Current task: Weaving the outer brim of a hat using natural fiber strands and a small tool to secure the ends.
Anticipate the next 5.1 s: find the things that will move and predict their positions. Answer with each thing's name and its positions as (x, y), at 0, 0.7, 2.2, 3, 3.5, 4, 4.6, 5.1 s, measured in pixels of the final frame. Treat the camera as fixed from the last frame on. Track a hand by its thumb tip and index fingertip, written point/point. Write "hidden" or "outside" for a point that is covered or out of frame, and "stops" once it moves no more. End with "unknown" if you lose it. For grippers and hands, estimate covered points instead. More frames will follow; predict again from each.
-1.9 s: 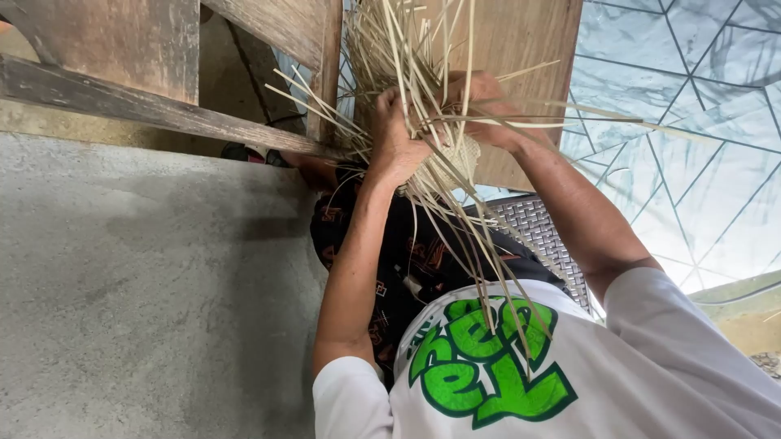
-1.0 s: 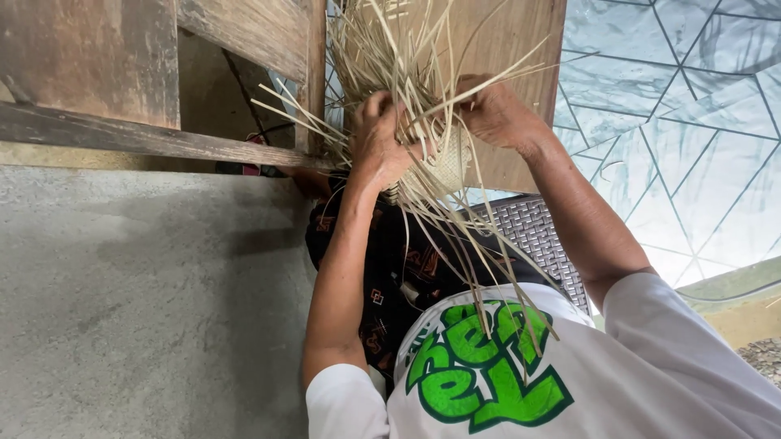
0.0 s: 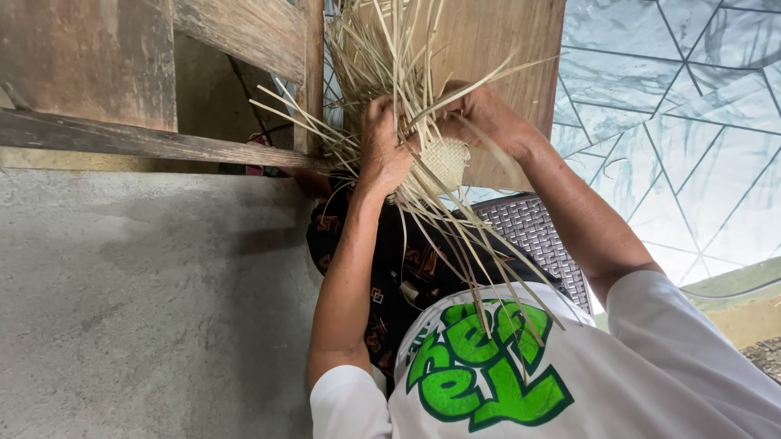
left hand: (421, 135)/(409, 108) (433, 139)/(413, 108) (416, 138)/(411, 110) (397, 100)/(400, 107) (397, 94)/(391, 88) (337, 87)/(338, 84) (344, 141)/(327, 134) (391, 177)/(386, 169)
right hand: (437, 130)/(431, 128) (446, 142)/(445, 139) (439, 115)/(441, 122) (433, 107)/(491, 25) (404, 102)/(411, 133) (445, 153)/(454, 179) (446, 201)/(445, 203) (419, 175)/(440, 143)

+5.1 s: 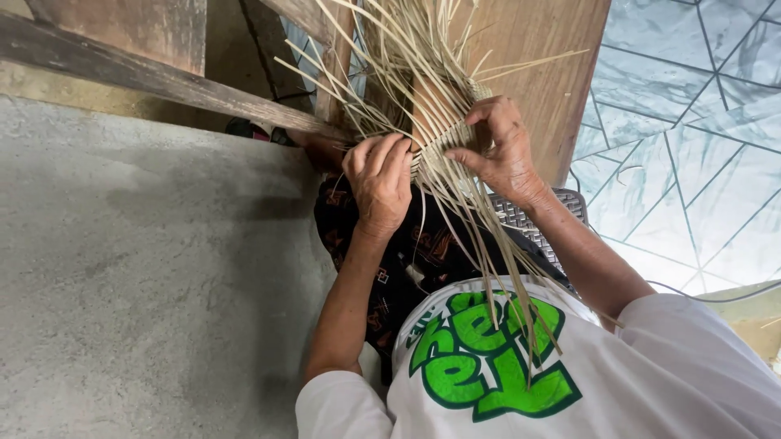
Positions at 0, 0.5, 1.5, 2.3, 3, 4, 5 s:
partly woven straw hat: (439, 122) (439, 121) (448, 103) (447, 108) (456, 111) (449, 111) (445, 117)
left hand: (414, 153)/(411, 144) (415, 153)/(398, 159) (427, 132)/(437, 108) (465, 143)/(476, 119) (482, 216)/(499, 210) (432, 141)/(413, 142) (415, 153)/(407, 151)
right hand: (443, 154)/(470, 122) (439, 151)/(469, 120) (491, 107)/(489, 94) (480, 125)/(472, 112) (385, 200)/(368, 190) (464, 134)/(493, 87) (465, 132)/(464, 112)

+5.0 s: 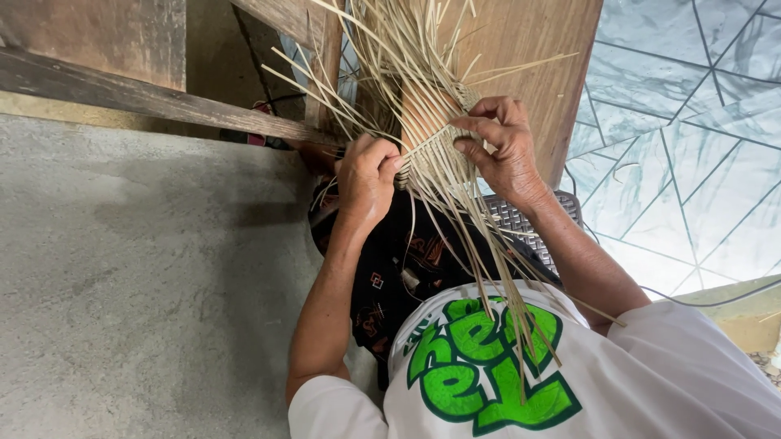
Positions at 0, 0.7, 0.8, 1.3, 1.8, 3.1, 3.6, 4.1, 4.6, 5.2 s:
left hand: (404, 160)/(397, 158) (400, 157)/(396, 147) (400, 158)/(393, 143) (401, 158)/(391, 118) (400, 160)/(374, 129) (410, 153)/(401, 142) (414, 154)/(395, 155) (414, 153)/(396, 155) (415, 147)/(390, 155) (419, 146)/(390, 153)
right hand: (453, 140)/(452, 120) (463, 165)/(455, 120) (462, 173)/(453, 117) (446, 112)/(416, 124) (399, 147)/(380, 107) (408, 152)/(407, 149) (410, 149)/(409, 148) (411, 129)/(414, 144) (421, 148)/(420, 151) (427, 149)/(434, 149)

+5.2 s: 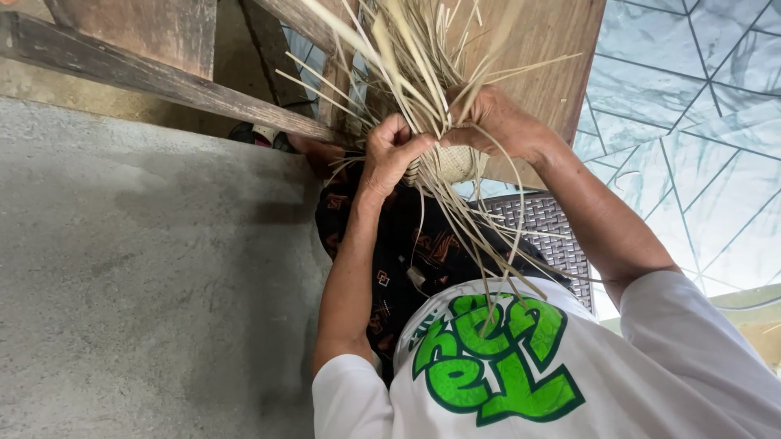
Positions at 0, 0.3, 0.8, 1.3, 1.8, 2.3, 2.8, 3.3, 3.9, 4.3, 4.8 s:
left hand: (431, 139)/(403, 147) (431, 139)/(405, 146) (436, 135)/(403, 146) (442, 137)/(407, 135) (446, 133)/(406, 79) (444, 136)/(407, 76) (443, 137)/(441, 94) (446, 130)/(464, 91) (447, 129)/(450, 96) (454, 124)/(446, 88) (456, 117)/(449, 91)
right hand: (438, 142)/(446, 142) (425, 113)/(428, 123) (437, 129)/(448, 129) (432, 121)/(434, 118) (468, 170)/(496, 174) (509, 96)/(501, 88) (470, 103)/(476, 95) (467, 106)/(466, 97) (438, 118)/(443, 116) (445, 118)/(441, 126) (447, 136)/(441, 135)

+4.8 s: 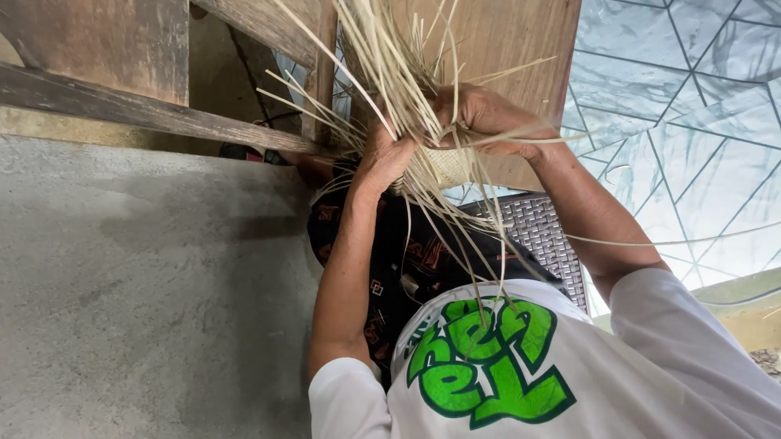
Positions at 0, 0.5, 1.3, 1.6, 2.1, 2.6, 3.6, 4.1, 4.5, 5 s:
left hand: (436, 125)/(428, 100) (444, 126)/(424, 96) (436, 125)/(424, 108) (444, 127)/(420, 109) (451, 125)/(422, 99) (441, 122)/(427, 95) (389, 82)/(388, 80) (355, 59)/(347, 52) (330, 57)/(323, 54) (465, 126)/(438, 90)
right hand: (428, 144)/(422, 144) (432, 132)/(442, 126) (456, 120)/(458, 115) (437, 97)/(438, 100) (436, 101)/(441, 115) (455, 137)/(449, 130) (430, 173)/(407, 158) (428, 133)/(423, 136) (486, 162)/(477, 153) (489, 132)/(493, 96)

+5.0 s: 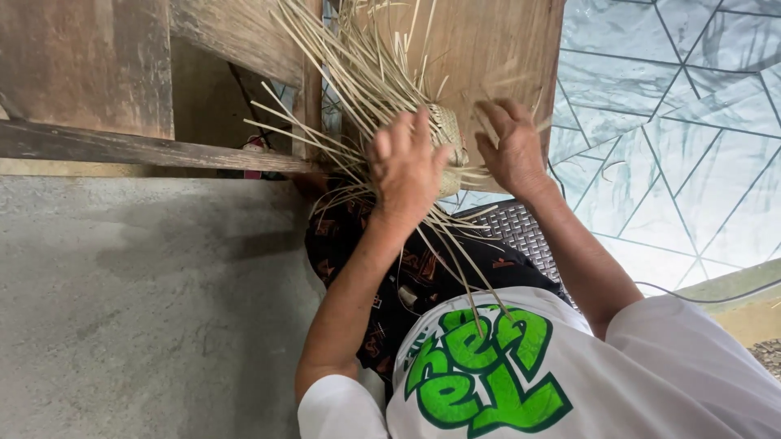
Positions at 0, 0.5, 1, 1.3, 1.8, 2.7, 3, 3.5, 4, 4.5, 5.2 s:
partly woven straw hat: (415, 139) (413, 142) (411, 142) (408, 146) (400, 153) (413, 144) (412, 145) (410, 147) (408, 148) (410, 151) (408, 157)
left hand: (449, 141)/(420, 107) (465, 174)/(436, 136) (467, 195)/(440, 159) (365, 192)/(367, 183) (395, 199)/(398, 192) (384, 175)/(373, 185) (386, 166)/(366, 179) (433, 132)/(415, 129) (385, 173)/(370, 183) (388, 176)/(381, 179) (390, 169)/(382, 177)
right hand: (475, 143)/(476, 108) (451, 149)/(435, 128) (444, 142)/(427, 129) (441, 134)/(449, 135) (382, 178)/(360, 148) (422, 160)/(456, 111) (421, 162)/(459, 100) (426, 164)/(456, 96) (422, 161)/(444, 109) (423, 161)/(423, 140) (423, 228)/(412, 229)

